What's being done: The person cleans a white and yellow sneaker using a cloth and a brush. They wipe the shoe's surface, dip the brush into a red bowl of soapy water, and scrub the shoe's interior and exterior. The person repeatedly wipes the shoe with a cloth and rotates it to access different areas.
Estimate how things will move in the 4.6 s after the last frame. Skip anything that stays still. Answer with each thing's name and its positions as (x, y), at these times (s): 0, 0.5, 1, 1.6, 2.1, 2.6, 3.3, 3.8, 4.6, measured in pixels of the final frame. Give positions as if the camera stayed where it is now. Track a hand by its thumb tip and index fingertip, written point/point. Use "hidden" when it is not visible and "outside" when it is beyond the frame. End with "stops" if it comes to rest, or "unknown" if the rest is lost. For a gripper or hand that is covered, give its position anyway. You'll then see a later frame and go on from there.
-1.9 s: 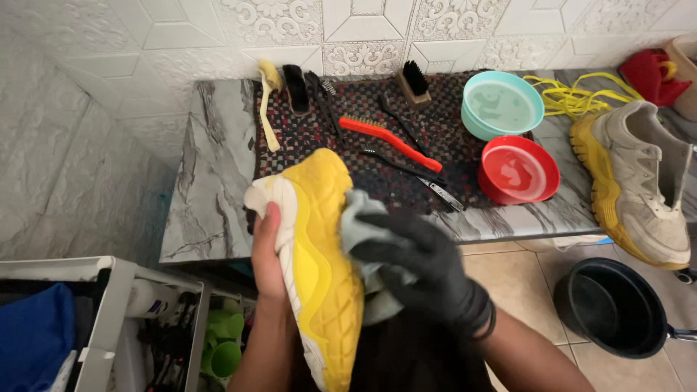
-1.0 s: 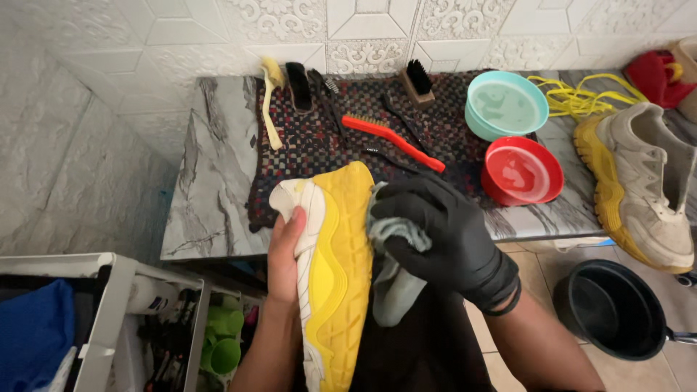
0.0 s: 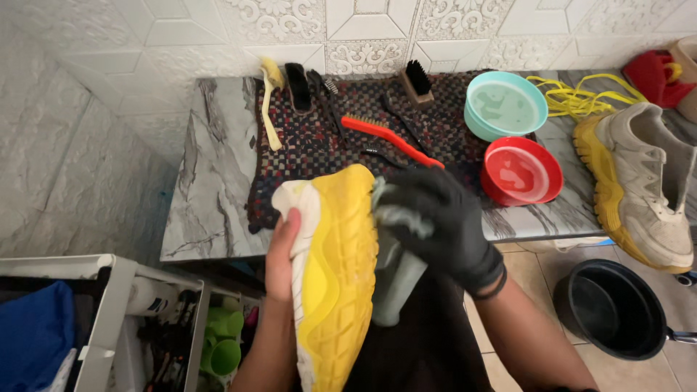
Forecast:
white and yellow sneaker: (332, 274) (324, 272) (329, 272) (339, 273) (335, 272) (325, 269) (300, 249) (277, 240) (324, 235)
gray-green cloth: (399, 248) (395, 242) (409, 252) (403, 213) (403, 217) (403, 238) (367, 264) (323, 232) (290, 176)
left hand: (302, 212)/(327, 194) (291, 216)/(312, 190) (297, 216)/(315, 189) (307, 212)/(329, 194) (310, 208)/(328, 192) (286, 206)/(331, 187) (245, 210)/(257, 180) (224, 216)/(217, 204) (309, 164)/(301, 162)
right hand: (387, 233)/(379, 204) (376, 236)/(388, 192) (388, 237)/(381, 213) (382, 242)/(367, 238) (390, 243)/(369, 243) (395, 223)/(387, 202) (368, 261)/(353, 233) (328, 277)/(308, 240) (397, 175)/(403, 164)

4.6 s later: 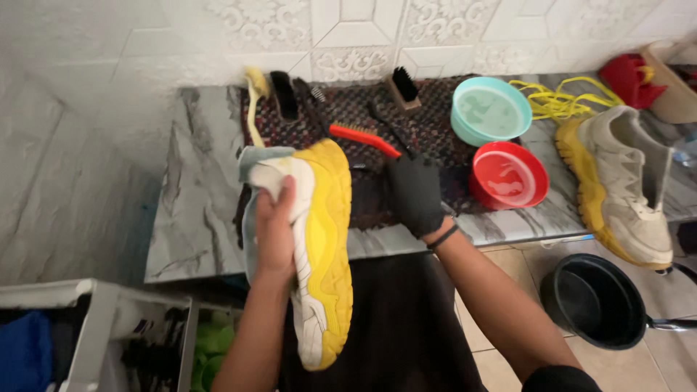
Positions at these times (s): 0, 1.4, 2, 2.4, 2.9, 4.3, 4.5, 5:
white and yellow sneaker: (316, 250) (346, 259) (359, 274) (363, 270) (360, 273) (354, 275) stops
thin black brush: hidden (553, 195) (504, 226) (455, 203) (448, 185) (437, 212) (458, 169) (473, 171)
left hand: (299, 179)/(290, 176) (367, 220)/(357, 218) (393, 235)/(375, 252) (393, 247)/(376, 266) (387, 252)/(360, 274) (390, 232)/(341, 251) (381, 235)/(371, 254) (391, 223)/(339, 245)
right hand: (386, 184)/(392, 173) (545, 200)/(541, 192) (484, 210)/(504, 228) (425, 205)/(438, 208) (422, 180)/(442, 192) (404, 224)/(394, 209) (408, 211)/(431, 211) (420, 194)/(461, 195)

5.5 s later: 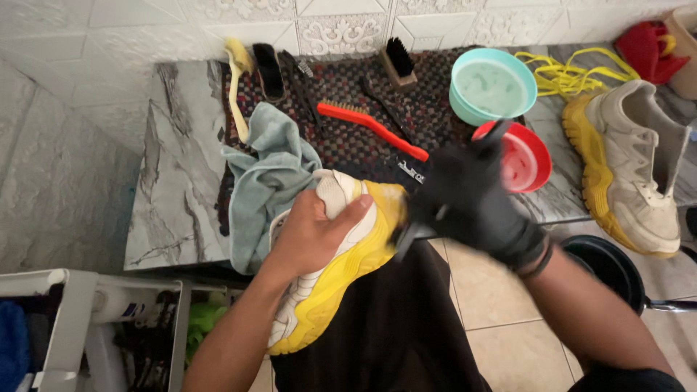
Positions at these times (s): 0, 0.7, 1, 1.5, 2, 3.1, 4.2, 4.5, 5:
white and yellow sneaker: (332, 261) (328, 257) (328, 256) (330, 260) (328, 258) (334, 269) (241, 268) (254, 283) (263, 296)
gray-green cloth: (268, 181) (268, 181) (268, 181) (268, 181) (268, 181) (268, 181) (316, 180) (271, 210) (286, 247)
thin black brush: (446, 191) (459, 157) (458, 153) (461, 153) (439, 192) (435, 187) (367, 155) (349, 146) (349, 146)
left hand: (369, 206)/(324, 229) (354, 201)/(352, 217) (352, 203)/(350, 215) (353, 206)/(351, 219) (346, 210)/(345, 215) (360, 224)/(351, 241) (258, 265)/(272, 269) (292, 270)/(296, 245) (312, 296)/(310, 292)
right hand: (417, 199)/(441, 211) (411, 185)/(440, 185) (427, 171)/(456, 174) (432, 151)/(461, 163) (418, 172)/(446, 191) (407, 195)/(416, 201) (357, 193)/(381, 153) (317, 279)/(306, 222) (299, 232)/(272, 201)

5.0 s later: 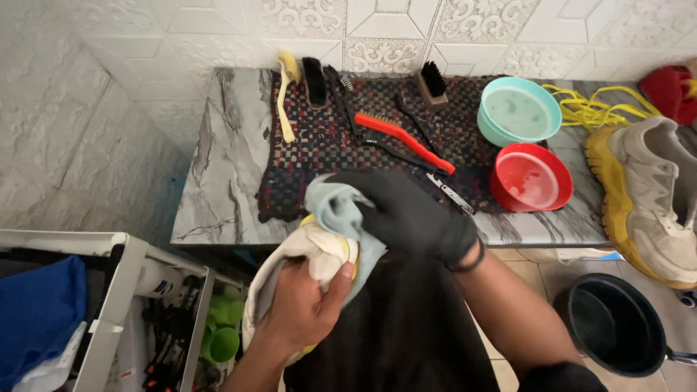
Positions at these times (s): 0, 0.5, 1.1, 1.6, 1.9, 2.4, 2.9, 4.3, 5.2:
white and yellow sneaker: (303, 272) (273, 250) (305, 249) (296, 183) (296, 182) (310, 177) (310, 175) (308, 173) (374, 291)
gray-green cloth: (343, 218) (353, 154) (282, 198) stops
thin black brush: (401, 157) (401, 157) (401, 157) (401, 157) (401, 157) (401, 157) (389, 144) (406, 184) (406, 184)
thin black brush: (418, 123) (418, 123) (418, 123) (418, 123) (418, 123) (418, 123) (418, 123) (414, 110) (574, 156)
left hand: (347, 276)/(343, 275) (287, 265)/(274, 253) (316, 240)/(300, 238) (364, 234)/(337, 227) (373, 219)/(352, 226) (377, 217)/(352, 227) (373, 215)/(348, 235) (387, 231)/(358, 230) (387, 324)/(356, 320)
right hand: (345, 215)/(320, 188) (372, 142)/(370, 127) (398, 160)/(395, 135) (406, 155)/(411, 140) (421, 131)/(427, 136) (395, 146)/(401, 128) (381, 154)/(381, 144) (418, 128)/(424, 124) (582, 182)/(575, 160)

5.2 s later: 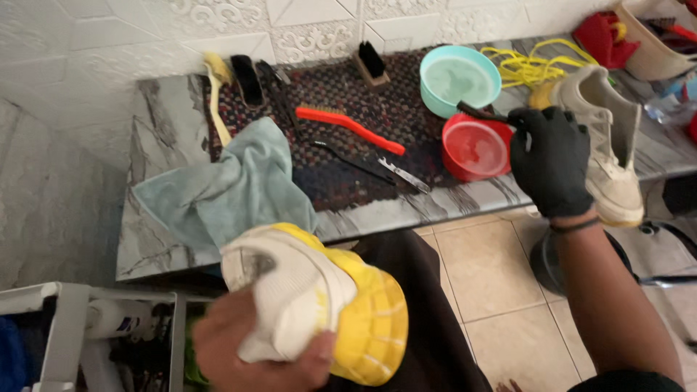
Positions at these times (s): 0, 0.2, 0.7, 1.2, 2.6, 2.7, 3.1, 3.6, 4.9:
white and yellow sneaker: (314, 299) (333, 336) (360, 356) (354, 317) (341, 377) (325, 252) (330, 195) (325, 183) (333, 180)
thin black brush: (506, 120) (500, 175) (468, 312) (442, 340) (475, 337) (473, 331) (453, 287) (394, 212) (489, 109)
left hand: (328, 333)/(298, 333) outside/(322, 378) (395, 375)/(360, 367) (374, 307)/(361, 326) outside (347, 294)/(313, 298) (358, 195)/(334, 205) (362, 183)/(338, 201) (369, 166)/(335, 196)
right hand: (523, 142)/(514, 122) (507, 185)/(498, 173) (483, 292)/(472, 283) (437, 298)/(454, 318) (477, 281)/(473, 300) (474, 273)/(470, 291) (442, 226)/(463, 243) (406, 150)/(422, 167) (499, 125)/(488, 115)

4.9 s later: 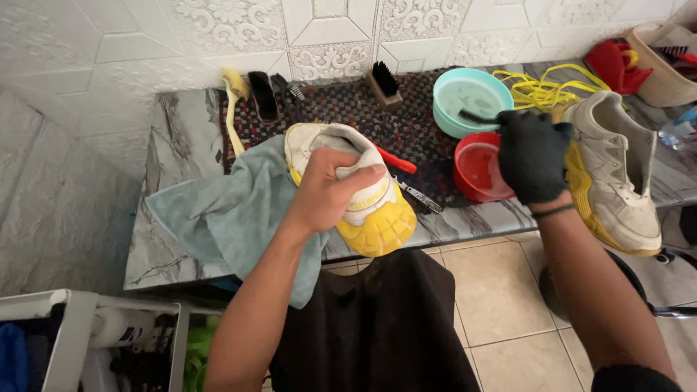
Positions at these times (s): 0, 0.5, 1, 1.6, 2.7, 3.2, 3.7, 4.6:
thin black brush: (503, 123) (518, 172) (485, 185) (455, 188) (504, 170) (493, 180) (457, 213) (482, 196)
left hand: (386, 173)/(352, 200) (394, 179)/(382, 202) (381, 164)/(368, 193) (397, 164)/(383, 197) (417, 210)/(381, 230) (373, 159)/(355, 183) (379, 164)/(363, 202) (375, 164)/(358, 202)
right hand: (511, 141)/(500, 131) (526, 186)/(518, 172) (470, 172)/(491, 190) (463, 158)/(476, 190) (512, 184)/(505, 173) (487, 177)/(499, 187) (450, 193)/(471, 222) (481, 175)/(496, 202)

